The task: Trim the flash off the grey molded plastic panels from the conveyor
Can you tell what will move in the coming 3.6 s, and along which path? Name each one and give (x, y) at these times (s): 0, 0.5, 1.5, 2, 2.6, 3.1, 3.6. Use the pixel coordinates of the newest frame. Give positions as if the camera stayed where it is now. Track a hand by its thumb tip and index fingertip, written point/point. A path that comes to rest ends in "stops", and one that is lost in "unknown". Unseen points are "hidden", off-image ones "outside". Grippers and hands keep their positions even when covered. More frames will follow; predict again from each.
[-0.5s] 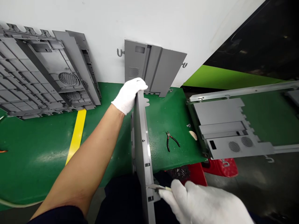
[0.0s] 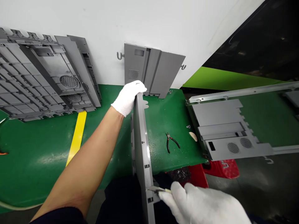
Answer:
grey molded plastic panel: (143, 161) (142, 158) (142, 150) (142, 151) stops
white trimming knife: hidden (170, 176) (143, 94) (145, 97) (146, 99) stops
left hand: (147, 90)/(142, 92) (146, 89)/(140, 92) (143, 76)/(141, 91) (144, 78)/(142, 92) stops

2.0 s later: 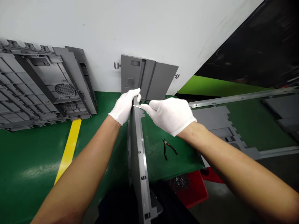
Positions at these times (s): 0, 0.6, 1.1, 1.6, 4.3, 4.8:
grey molded plastic panel: (139, 162) (139, 162) (139, 162) (140, 163) (120, 137) (128, 143)
white trimming knife: (141, 107) (142, 108) (143, 108) (144, 108) (176, 139) (180, 136)
left hand: (140, 89)/(138, 102) (141, 89)/(138, 102) (141, 90)/(139, 102) (142, 90)/(139, 102) (99, 143)/(99, 136) unknown
right hand: (141, 107)/(156, 112) (143, 108)/(157, 113) (144, 107)/(158, 112) (144, 107)/(157, 112) (170, 137)/(166, 143) (177, 135)/(172, 140)

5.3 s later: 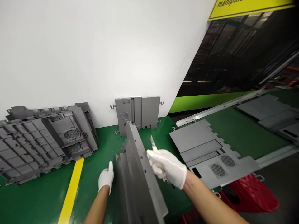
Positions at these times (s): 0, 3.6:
grey molded plastic panel: (138, 180) (109, 197)
white trimming knife: (155, 149) (105, 142)
left hand: (112, 160)/(113, 167) (101, 130)/(101, 135)
right hand: (147, 151)/(153, 160) (102, 143)/(120, 142)

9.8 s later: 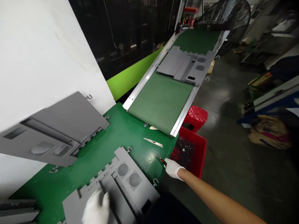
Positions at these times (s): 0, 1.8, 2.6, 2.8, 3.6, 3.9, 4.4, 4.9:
black-handled side cutters: (163, 161) (163, 190) (162, 186) (161, 186) (170, 186) (167, 182) (145, 160) (134, 153)
right hand: (167, 168)/(164, 167) (165, 196)/(166, 195) (168, 196)/(167, 194) (167, 194)/(166, 192) (172, 190)/(173, 194) (168, 186)/(168, 190) (142, 161)/(147, 167) (131, 154)/(138, 161)

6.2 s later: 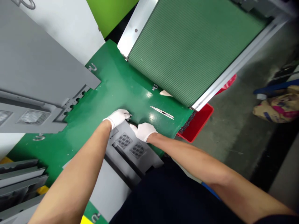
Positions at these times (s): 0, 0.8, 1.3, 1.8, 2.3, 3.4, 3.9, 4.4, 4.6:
grey molded plastic panel: (116, 168) (119, 162) (114, 165) (110, 167) (111, 171) stops
black-handled side cutters: (133, 124) (173, 151) (171, 149) (167, 151) (157, 146) stops
left hand: (129, 117)/(131, 118) (137, 160)/(138, 149) unknown
right hand: (130, 126)/(139, 132) (176, 149)/(174, 160) (172, 147)/(172, 158) (169, 151)/(172, 159) (157, 150)/(162, 151) (157, 151)/(162, 154) (157, 152)/(162, 155) (155, 151)/(162, 154) (154, 150)/(160, 153)

